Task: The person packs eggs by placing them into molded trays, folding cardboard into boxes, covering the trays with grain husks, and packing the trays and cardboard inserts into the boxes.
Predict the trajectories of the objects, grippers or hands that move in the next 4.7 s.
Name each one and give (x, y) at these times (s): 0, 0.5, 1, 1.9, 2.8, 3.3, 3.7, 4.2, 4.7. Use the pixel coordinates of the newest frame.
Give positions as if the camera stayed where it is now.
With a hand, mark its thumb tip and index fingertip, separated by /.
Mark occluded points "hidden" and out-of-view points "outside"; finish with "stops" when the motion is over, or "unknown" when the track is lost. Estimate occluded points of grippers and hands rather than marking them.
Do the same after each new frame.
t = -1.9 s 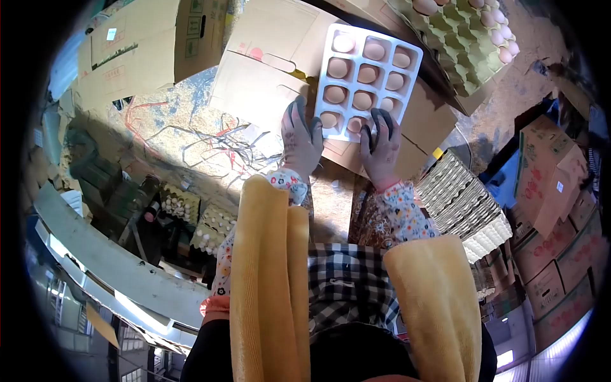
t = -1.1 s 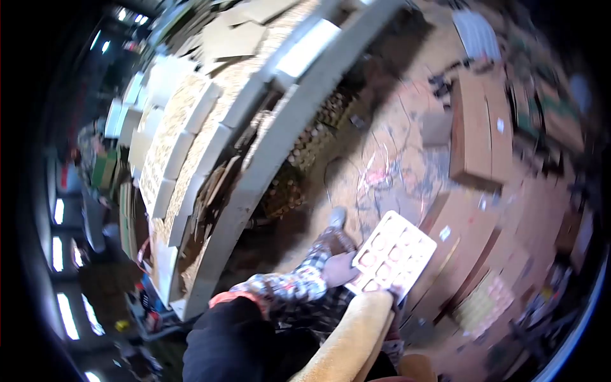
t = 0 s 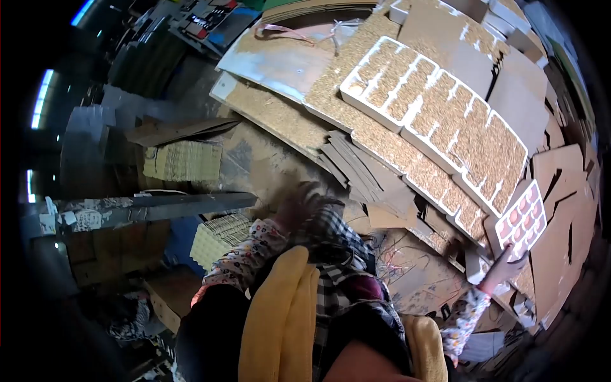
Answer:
red plastic strap: (291, 32) (291, 32) (291, 32) (291, 32) (291, 32) (291, 32) (291, 32) (275, 51) hidden
left hand: (319, 199)/(316, 185) (258, 92)/(256, 93) (275, 97)/(273, 95) (309, 33)/(316, 33) (437, 156)/(456, 136) (284, 79)/(289, 68) (247, 30)/(244, 27) (226, 59)/(231, 57) (249, 30)/(252, 31)
right hand: (514, 246)/(528, 252) (278, 120)/(276, 116) (311, 126)/(322, 133) (330, 68)/(336, 73) (540, 212)/(548, 228) (513, 224)/(523, 231) (365, 15)/(385, 19) (316, 33)/(320, 35) (294, 180)/(319, 173)

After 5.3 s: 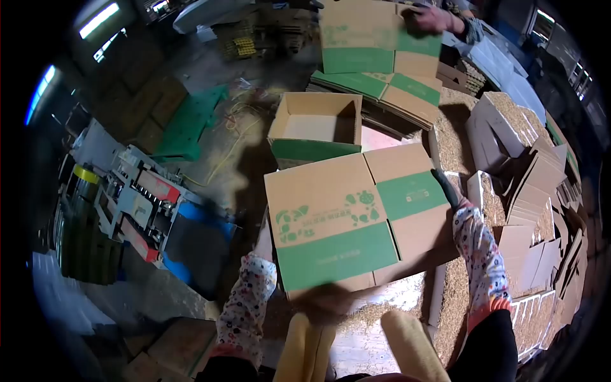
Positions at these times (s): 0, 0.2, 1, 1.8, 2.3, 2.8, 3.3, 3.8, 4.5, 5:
stack of flattened green-striped boxes: (358, 220) (349, 240) (342, 348) (338, 357) stops
green-striped cardboard box: hidden hidden hidden outside outside (347, 371) (366, 326) outside outside outside
left hand: (272, 214)/(292, 214) (261, 237)/(275, 235) outside/(247, 371) outside outside outside (296, 373)/(269, 337) outside outside outside
right hand: (433, 173)/(422, 175) (432, 216)/(422, 212) outside outside (538, 371)/(498, 372) (450, 358)/(470, 324) (422, 336)/(432, 317) outside outside unknown

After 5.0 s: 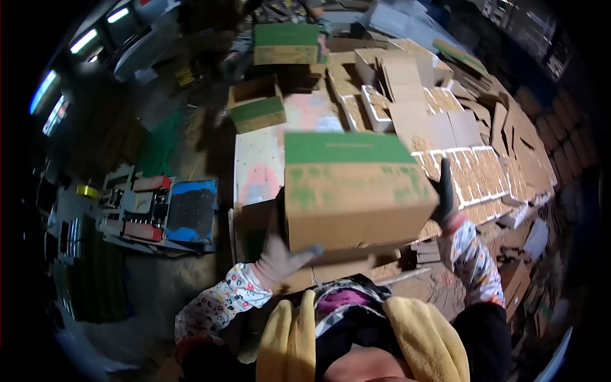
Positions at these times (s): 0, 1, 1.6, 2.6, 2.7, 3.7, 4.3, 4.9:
green-striped cardboard box: (355, 194) (314, 188) (335, 216) (338, 178) (338, 178) (270, 143) (238, 164) (238, 164)
husk-filled foam tray: (434, 177) (426, 168) (341, 164) hidden hidden hidden hidden hidden
cardboard insert sheet: hidden hidden hidden (335, 181) (328, 182) (249, 145) (231, 168) (231, 168)
left hand: (313, 241)/(299, 204) (278, 188)/(263, 160) (289, 170)/(285, 157) (328, 186)/(329, 151) (329, 208)/(331, 179) (288, 213)/(275, 195) (266, 260)/(250, 242) (256, 254)/(241, 227)
right hand: (447, 157)/(401, 165) (437, 190)/(433, 185) (369, 147)/(369, 145) (385, 200)/(374, 193) (383, 201)/(364, 189) (299, 135)/(299, 137) (378, 232)/(385, 223) (417, 204)/(402, 197)

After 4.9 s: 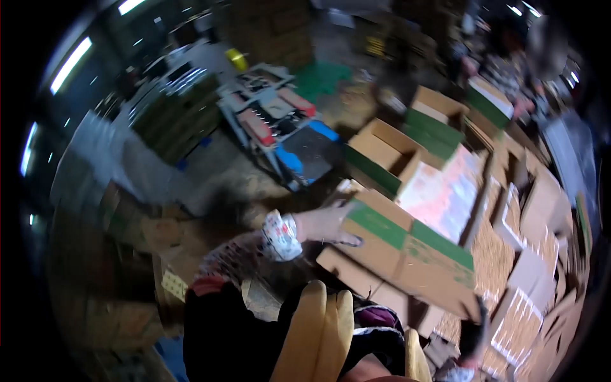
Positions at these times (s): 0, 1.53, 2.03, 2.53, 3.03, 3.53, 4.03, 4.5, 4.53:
green-striped cardboard box: (409, 250) (420, 246) (412, 259) (431, 245) (413, 242) (398, 218) (425, 278) (428, 255) (431, 253)
husk-filled foam tray: (463, 311) (463, 311) (463, 311) (463, 311) (463, 311) (474, 308) (480, 246) (433, 257) (433, 257)
left hand: (360, 239)/(368, 209) (401, 278)/(401, 255) (404, 237)/(392, 189) (347, 248)/(362, 227) (402, 199)/(416, 184) (377, 182)/(393, 159) (440, 179)/(447, 189) (424, 212)/(428, 190) (424, 212)/(429, 191)
right hand: (482, 312)/(478, 297) (463, 241)/(494, 228) (438, 283)/(464, 251) (477, 262)/(471, 255) (439, 334)/(439, 333) (465, 334)/(467, 327) (513, 268)/(507, 263) (523, 257)/(538, 256) (522, 261)/(538, 260)

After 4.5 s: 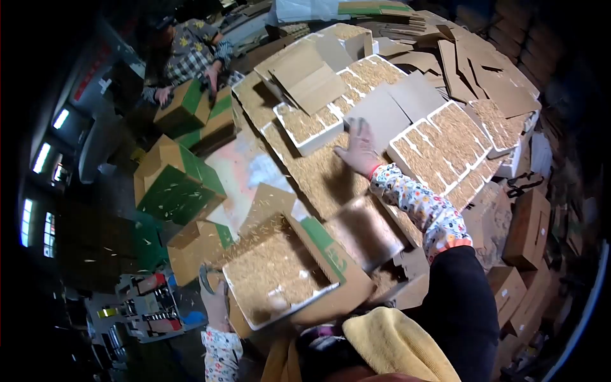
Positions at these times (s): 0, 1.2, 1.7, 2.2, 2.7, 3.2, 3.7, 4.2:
green-striped cardboard box: (199, 248) (199, 248) (199, 248) (212, 251) (224, 241) stops
green-striped cardboard box: (277, 272) (271, 276) (273, 269) (192, 220) (183, 249) stops
green-striped cardboard box: hidden hidden hidden hidden (268, 292) (268, 305) (288, 290) (292, 302)
cardboard insert sheet: (376, 117) (281, 269) (273, 273) (197, 227) (179, 252) stops
left hand: (222, 283)/(207, 266) (270, 311)/(267, 281) (259, 292)/(245, 286) (199, 287)/(191, 285) (225, 322)/(213, 316) (179, 319)/(185, 316) (268, 355)/(268, 328) (249, 305)/(246, 289)
right hand: (339, 149)/(351, 120) (307, 220)/(290, 206) (301, 256)/(307, 238) (217, 220)/(222, 207) (280, 247)/(289, 220) (309, 262)/(342, 223) (297, 251)/(316, 203) (313, 302)/(318, 261)

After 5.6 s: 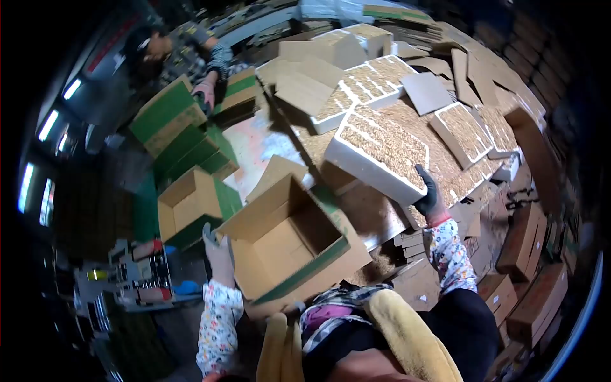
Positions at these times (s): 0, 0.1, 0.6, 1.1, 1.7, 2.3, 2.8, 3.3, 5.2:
green-striped cardboard box: (229, 205) (229, 205) (229, 205) (229, 205) (229, 205) (229, 205) (226, 231) (213, 238) (213, 238)
green-striped cardboard box: (193, 205) (193, 205) (193, 205) (193, 205) (193, 205) (193, 205) (187, 212) (196, 230) (196, 230)
green-striped cardboard box: (282, 239) (282, 241) (275, 241) (273, 240) (257, 246) (270, 238) (215, 153) (172, 208) (172, 208)
green-striped cardboard box: hidden hidden hidden hidden hidden hidden hidden (263, 258) (281, 239)
husk-filled foam tray: (379, 153) (348, 165) (273, 238) (273, 239) hidden hidden hidden hidden hidden
cardboard insert sheet: (277, 175) (277, 175) (277, 175) (271, 186) (253, 245) (268, 248) (209, 160) hidden (161, 210)
left hand: (225, 236)/(209, 223) (220, 231)/(229, 225) (216, 232)/(221, 229) (213, 232)/(215, 231) (257, 270)/(248, 236) (257, 253)/(244, 257) (161, 248)/(164, 245) (185, 265)/(185, 261) (236, 279)/(224, 260)
right hand: (406, 193)/(415, 167) (391, 193)/(390, 166) (297, 235)/(304, 221) (290, 176)/(294, 151) (300, 238)/(293, 218) (300, 218)/(302, 206) (270, 150)/(266, 139) (256, 199)/(268, 182) (298, 206)/(305, 185)

